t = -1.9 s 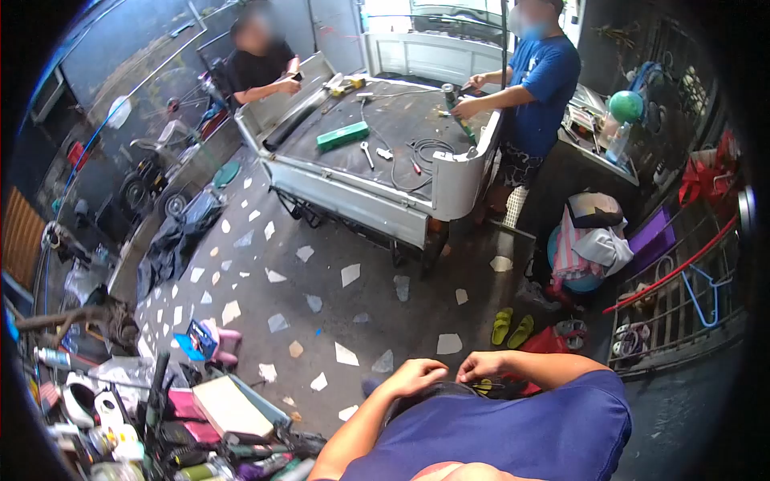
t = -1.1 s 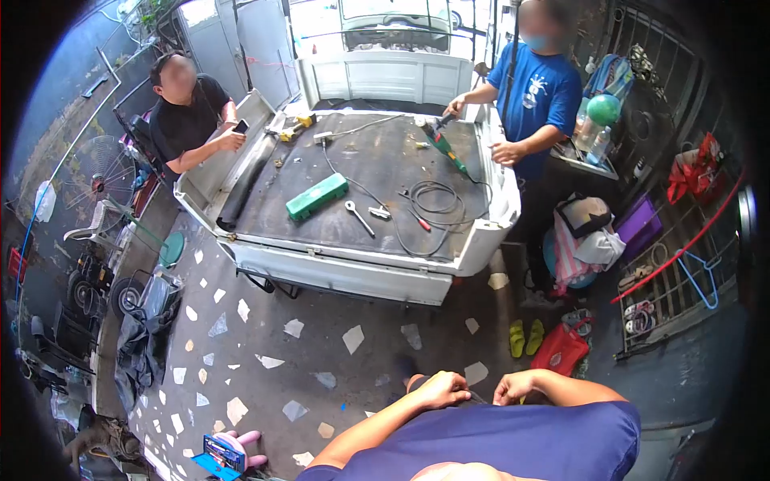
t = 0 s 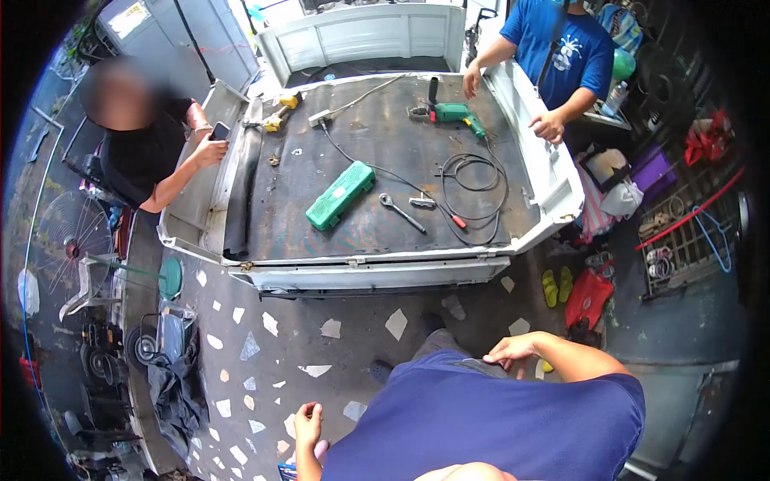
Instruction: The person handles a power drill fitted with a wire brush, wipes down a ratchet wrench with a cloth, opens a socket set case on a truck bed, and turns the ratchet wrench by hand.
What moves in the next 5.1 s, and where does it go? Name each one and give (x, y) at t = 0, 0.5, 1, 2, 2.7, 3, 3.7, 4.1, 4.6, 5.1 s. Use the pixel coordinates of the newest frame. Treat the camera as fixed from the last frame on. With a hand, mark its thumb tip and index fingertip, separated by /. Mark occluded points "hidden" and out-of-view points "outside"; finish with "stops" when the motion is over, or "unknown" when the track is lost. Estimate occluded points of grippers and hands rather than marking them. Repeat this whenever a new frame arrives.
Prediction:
green corded power drill with wire brush: (449, 113) (449, 113) (449, 113) (447, 128) (425, 177) (421, 178) (391, 156) (377, 173) (384, 206) (383, 202)
left hand: (321, 407)/(319, 407) (318, 412)/(312, 410) (342, 369)/(336, 371) (342, 243)/(338, 246) (424, 156)/(406, 150) (423, 150)/(400, 143) (407, 140)/(385, 124) (393, 164)/(379, 143) (398, 194)/(385, 163) (402, 196)/(380, 164)
right hand: (484, 361)/(487, 370) (480, 423)/(474, 424) (438, 173)/(439, 155) (457, 139)/(460, 141) (437, 205)/(428, 190) (432, 210)/(422, 193) (438, 134)/(445, 122) (397, 159)/(409, 150) (410, 198)/(407, 178) (408, 189)/(408, 173)

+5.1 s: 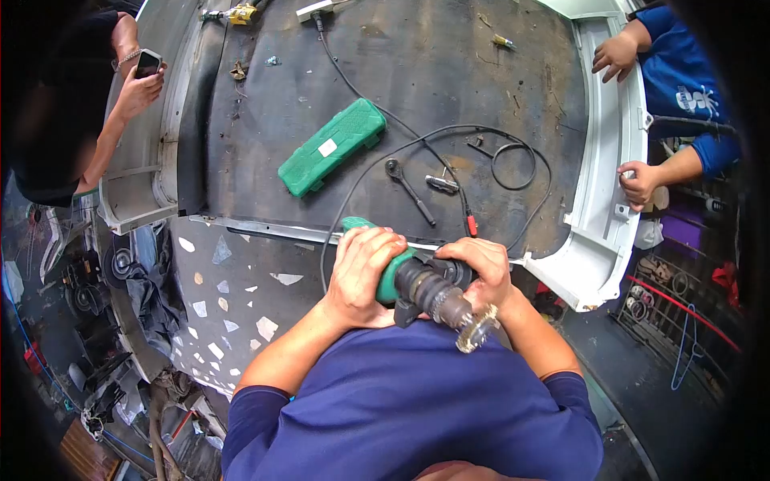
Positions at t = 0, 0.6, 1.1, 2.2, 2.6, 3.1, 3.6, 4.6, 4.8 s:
green corded power drill with wire brush: (392, 274) (405, 270) (408, 270) (396, 192) (451, 197) (430, 197) (482, 245) (451, 253) (440, 258)
left hand: (423, 303)/(404, 243) (433, 311)/(417, 240) (432, 312)/(419, 242) (378, 178)/(383, 161) (406, 185)/(435, 138) (408, 180)/(435, 159) (476, 259)/(445, 196) (438, 290)/(441, 242) (429, 289)/(432, 238)
right hand: (436, 287)/(445, 255) (440, 293)/(439, 266) (439, 286)/(438, 261) (469, 216)/(456, 184) (461, 244)/(425, 219) (444, 253)/(464, 206) (488, 281)/(466, 198) (438, 300)/(462, 205) (429, 301)/(450, 206)

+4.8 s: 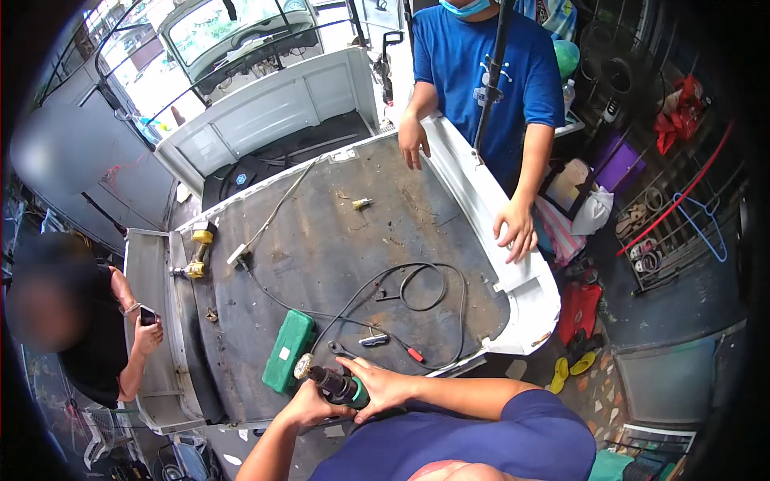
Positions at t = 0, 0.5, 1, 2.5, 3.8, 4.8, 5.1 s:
green corded power drill with wire brush: (350, 391) (347, 398) (365, 403) (397, 229) (377, 215) (387, 226) (387, 226)
left hand: (350, 413)/(341, 381) (350, 418)/(331, 383) (366, 424)/(344, 397) (345, 478)/outside (343, 469)/(338, 470) (342, 458)/(338, 457) (313, 451)/(306, 446)
right hand: (359, 421)/(340, 357) (360, 419)/(333, 369) (377, 424)/(348, 380) (386, 231)/(392, 214) (397, 219)/(387, 206) (394, 284)/(391, 267) (386, 287)/(385, 281)

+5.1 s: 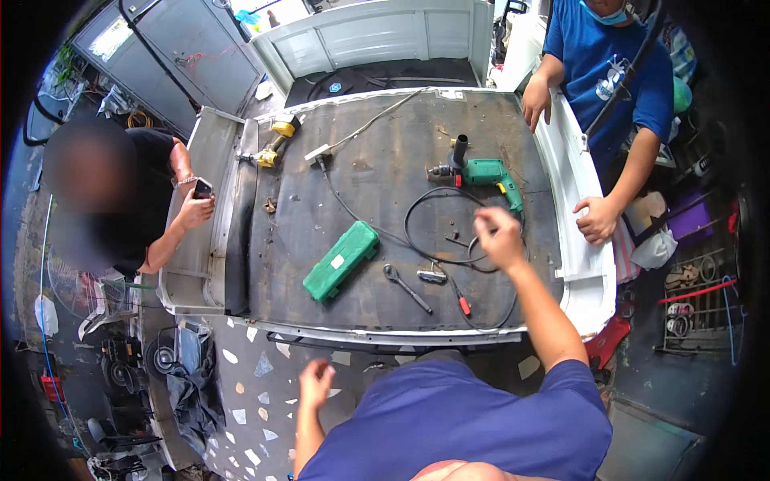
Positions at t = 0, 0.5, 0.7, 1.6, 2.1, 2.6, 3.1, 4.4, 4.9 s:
right hand: (478, 225)/(478, 219) outside unknown

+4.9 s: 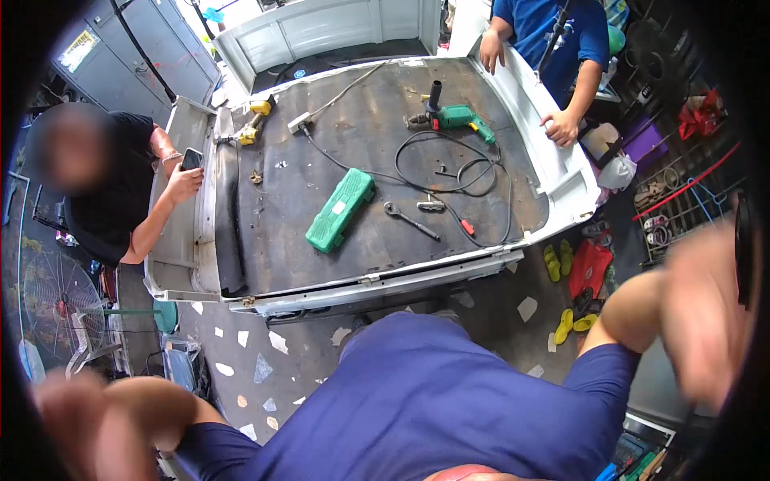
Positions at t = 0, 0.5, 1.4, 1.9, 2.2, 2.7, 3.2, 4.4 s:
metal ratchet wrench: (411, 221) (411, 221) (375, 262) (415, 285) (400, 352) (377, 416) (344, 382) outside

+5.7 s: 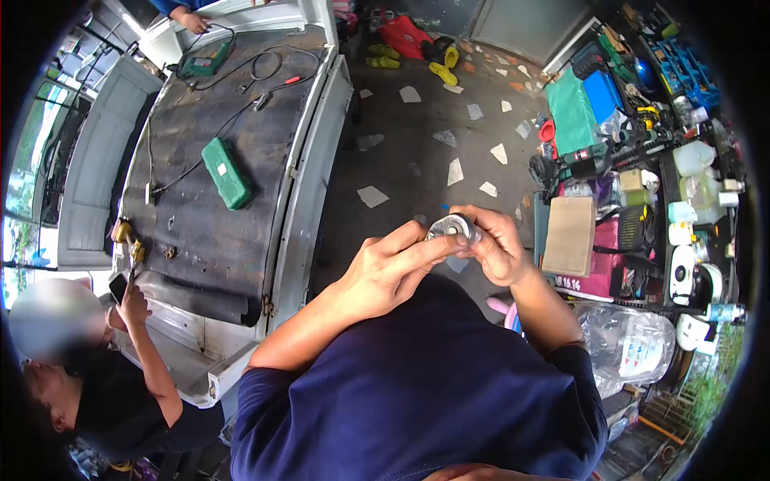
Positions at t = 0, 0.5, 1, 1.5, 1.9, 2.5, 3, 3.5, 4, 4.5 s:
metal ratchet wrench: (446, 237) (450, 219) (474, 227) (473, 226) (464, 218) (508, 228) (582, 312) (548, 426) outside outside
left hand: (436, 260)/(455, 233) (444, 237)/(442, 204) (459, 245)/(472, 219) (466, 241)/(472, 204) (450, 238)/(458, 209) (498, 233)/(499, 215) (573, 310)/(584, 300) (541, 431)/(549, 427) outside outside
right hand: (472, 232)/(448, 220) (468, 216)/(470, 220) (498, 223)/(493, 246) (491, 222)/(485, 237) (471, 216)/(475, 208) (525, 231)/(519, 248) (583, 330)/(575, 330) (519, 441)/(513, 434) outside outside

